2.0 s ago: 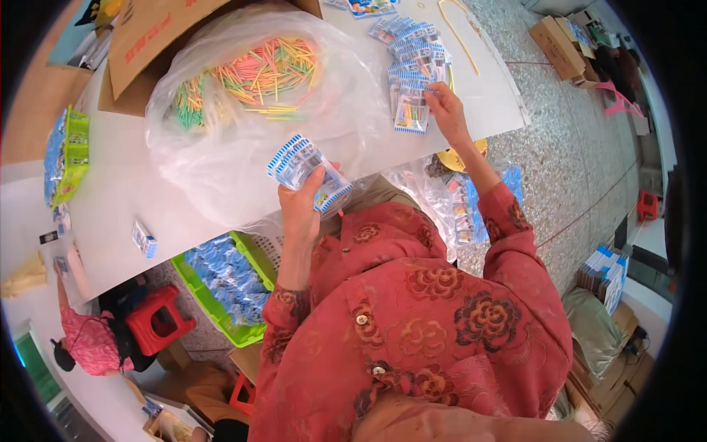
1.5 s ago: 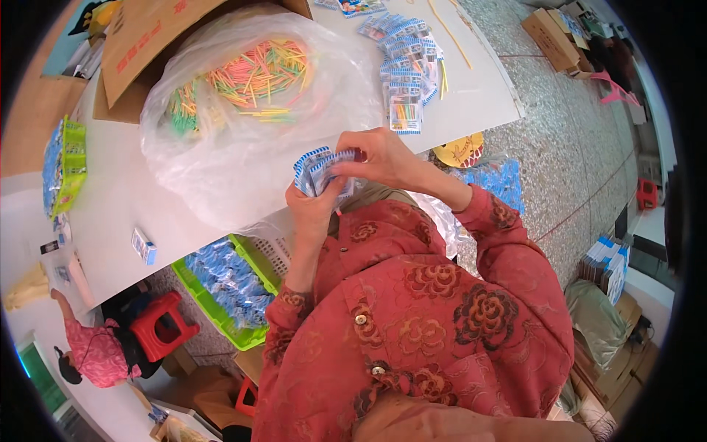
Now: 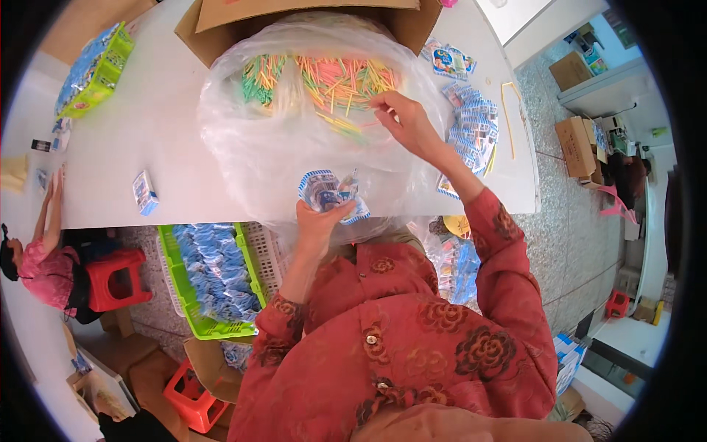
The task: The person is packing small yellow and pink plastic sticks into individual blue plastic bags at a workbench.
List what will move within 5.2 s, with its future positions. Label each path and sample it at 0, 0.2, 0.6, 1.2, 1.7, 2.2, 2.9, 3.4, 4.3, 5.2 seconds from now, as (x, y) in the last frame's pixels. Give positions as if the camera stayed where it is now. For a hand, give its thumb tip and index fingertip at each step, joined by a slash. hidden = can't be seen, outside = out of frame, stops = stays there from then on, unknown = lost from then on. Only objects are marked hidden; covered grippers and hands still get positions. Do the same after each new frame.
stack of empty blue plastic bags: (324, 192) (322, 193) (323, 194) (329, 194) (332, 197) (335, 199) (333, 202) (316, 192) (336, 166) (325, 145)
blue plastic bag: (349, 197) (347, 197) (349, 197) (352, 196) (358, 199) (359, 202) (359, 205) (345, 196) (359, 177) (352, 148)
bunch of yellow and pink sticks: hidden hidden hidden hidden hidden hidden (398, 79) (383, 128) (380, 141) (348, 130)
single yellow stick: hidden hidden hidden hidden hidden hidden hidden (392, 137) (399, 150) (387, 162)
left hand: (352, 203)/(340, 188) (348, 202)/(337, 188) (348, 207)/(336, 189) (353, 206)/(341, 191) (355, 207)/(347, 194) (357, 214)/(346, 196) (358, 217)/(345, 195) (344, 204)/(328, 185) (361, 181)/(352, 163) (356, 157)/(346, 134)
right hand: (381, 116)/(373, 107) (382, 92)/(370, 75) (384, 57)/(379, 44) (409, 68)/(411, 68) (391, 86)/(402, 75) (384, 89)/(397, 80) (387, 86)/(394, 89) (373, 132)/(375, 129) (368, 156)/(370, 153) (371, 119)/(356, 120)

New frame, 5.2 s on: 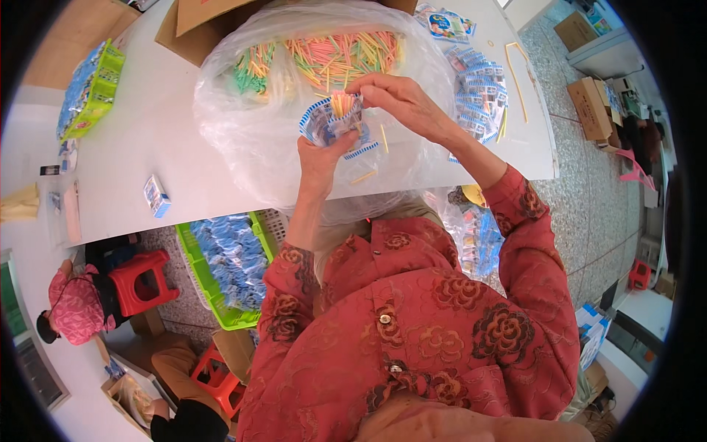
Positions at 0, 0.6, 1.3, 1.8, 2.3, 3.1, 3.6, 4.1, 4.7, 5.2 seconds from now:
stack of empty blue plastic bags: (324, 125) (313, 135) (364, 155) (375, 166) (361, 173) (352, 171) (352, 174) (343, 179) (348, 187) (347, 184)
blue plastic bag: (349, 125) (406, 103) (463, 147) (461, 152) stops
blue plastic bag: hidden hidden hidden (384, 169) (371, 174) (369, 173) (369, 176) (364, 181) stops
bunch of yellow and pink sticks: (342, 107) (399, 114) (456, 152) stops
left hand: (357, 134)/(344, 111) (340, 140)/(327, 121) (383, 164)/(378, 149) (392, 175)/(391, 162) (377, 175)/(373, 161) (367, 179)/(363, 162) (370, 184)/(365, 164) (366, 187)/(356, 166) (365, 195)/(360, 176) (370, 197)/(362, 174)
right hand: (365, 93)/(351, 96) (422, 92)/(417, 87) (474, 135)/(478, 128) (385, 157)/(390, 155) (378, 156)/(376, 150) (381, 159)/(383, 152) (384, 160)/(381, 154) (386, 168)/(376, 149) (393, 196)/(389, 189) (377, 190)/(377, 186)

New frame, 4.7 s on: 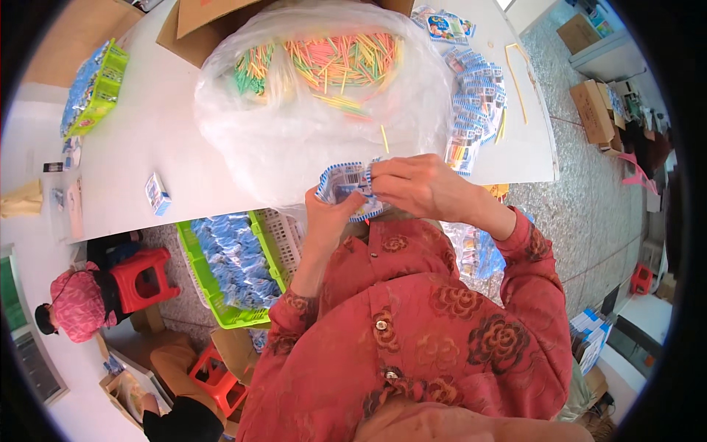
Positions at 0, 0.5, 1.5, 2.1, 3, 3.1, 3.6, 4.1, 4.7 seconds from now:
stack of empty blue plastic bags: (344, 187) (343, 184) (310, 171) (314, 172) (320, 174) (322, 174) (325, 178) (329, 173) (338, 161)
blue plastic bag: (362, 190) (359, 186) (325, 167) (329, 169) (336, 172) (338, 172) (343, 176) (348, 172) (354, 163)
bunch of mostly yellow sticks: hidden hidden hidden hidden (382, 52) (379, 68) (373, 103) (379, 105) (374, 128)
left hand: (360, 194)/(355, 175) (365, 196)/(357, 174) (329, 177)/(316, 160) unknown
right hand: (387, 196)/(383, 188) (371, 190)/(371, 185) (382, 54)/(368, 45) (376, 65)/(363, 59) (372, 59)/(370, 57) (372, 74)/(370, 74) (368, 109)/(368, 105) (370, 110)/(370, 104) (370, 125)/(369, 131)

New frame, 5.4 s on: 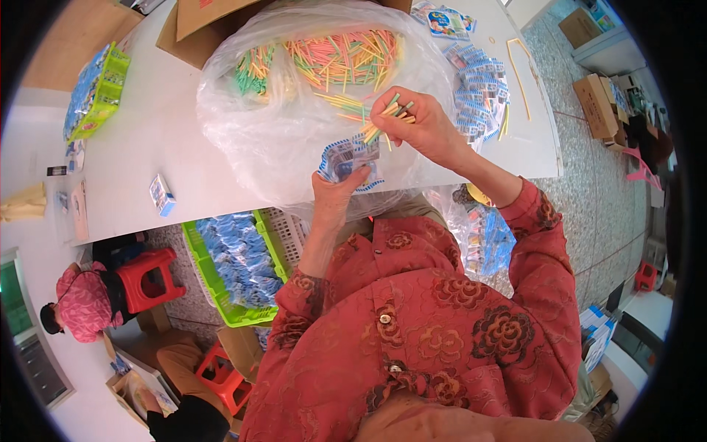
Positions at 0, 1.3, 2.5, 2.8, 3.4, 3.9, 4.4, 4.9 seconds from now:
stack of empty blue plastic bags: (345, 162) (351, 162) (320, 136) (326, 145) (357, 168) (363, 180) (373, 174) (373, 177)
blue plastic bag: (363, 161) (371, 163) (345, 130) (370, 120) (461, 150) (462, 153) (469, 133) (465, 142)
bunch of mostly yellow sticks: (384, 119) (390, 134) (341, 109) (367, 130) (457, 155) (459, 154) (467, 136) (464, 143)
left hand: (367, 171)/(354, 150) (373, 170)/(364, 152) (344, 142)/(333, 119) (341, 140)/(338, 125) (359, 159)/(359, 146) (366, 171)/(364, 158) (379, 172)/(379, 160) (382, 180)/(381, 173)
right hand: (377, 120)/(378, 122) (381, 147)/(378, 139) (365, 91)/(361, 79) (389, 107)/(382, 104) (471, 143)/(471, 138) (449, 168)/(453, 154) (458, 148)/(457, 135) (387, 174)/(387, 162)

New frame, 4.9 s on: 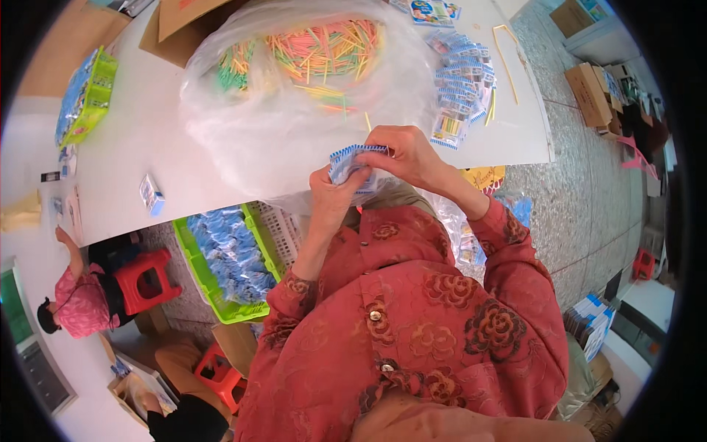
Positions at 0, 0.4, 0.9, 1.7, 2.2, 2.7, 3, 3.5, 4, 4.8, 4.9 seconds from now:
stack of empty blue plastic bags: (353, 166) (342, 173) (336, 170) (332, 168) (334, 169) (338, 173) (327, 174) (317, 161) (306, 165) stops
blue plastic bag: (362, 167) (357, 174) (352, 172) (347, 170) (347, 171) (348, 173) (337, 174) (332, 159) (321, 163) stops
left hand: (363, 168)/(363, 161) (354, 178)/(352, 166) (352, 174)/(346, 158) (348, 176)/(344, 158) (348, 179)/(345, 161) (353, 180)/(347, 176) (346, 180)/(345, 167) (332, 165)/(328, 155) (321, 171)/(314, 157) stops
right hand: (367, 161)/(367, 149) (362, 159)/(359, 150) (364, 161)/(353, 143) (368, 155)/(364, 152) (371, 168)/(361, 165) (361, 170)/(357, 160) (348, 172)/(346, 167) (339, 114)/(328, 105) (373, 50)/(358, 48) (350, 41)/(348, 36) (347, 45)/(350, 40)

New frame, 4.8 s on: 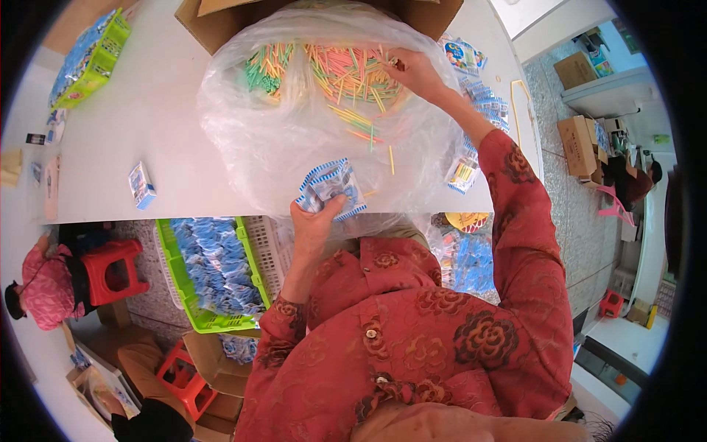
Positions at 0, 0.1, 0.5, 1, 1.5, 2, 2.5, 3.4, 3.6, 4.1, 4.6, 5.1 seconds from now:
stack of empty blue plastic bags: (327, 189) (328, 188) (329, 188) (339, 162) (353, 161) (351, 159) (355, 162) (355, 152) (357, 152) (351, 149) (314, 158) (311, 161)
blue plastic bag: (344, 190) (345, 189) (345, 189) (353, 163) (364, 163) (363, 162) (365, 165) (369, 158) (371, 157) (367, 151) (333, 159) (330, 162)
bunch of pink, yellow and green sticks: (390, 63) (392, 62) (390, 108) (418, 95) (399, 127) (404, 124) (404, 125) (392, 131) (385, 124) (361, 132) (327, 142) (323, 145)
single yellow stick: (391, 160) (391, 160) (391, 160) (391, 160) (391, 160) (391, 160) (391, 160) (391, 160) (391, 160) (391, 160) (374, 138) (358, 122)
left hand: (342, 198)/(335, 182) (342, 196)/(338, 182) (343, 195)/(339, 181) (354, 170)/(351, 158) (362, 167)/(357, 158) (361, 167)/(356, 159) (358, 171)/(353, 166) (367, 162)/(366, 154) (368, 161)/(367, 153) (367, 157)/(364, 146) (329, 165)/(321, 156) (326, 169)/(318, 157)
right hand: (387, 71)/(387, 65) (385, 74)/(388, 70) (380, 112)/(382, 109) (409, 97)/(411, 94) (400, 120)/(397, 118) (403, 122)/(404, 119) (402, 122)/(405, 121) (384, 138)/(389, 130) (381, 129)/(382, 126) (377, 122)/(364, 110) (385, 167)/(382, 164) (361, 130)/(368, 126)

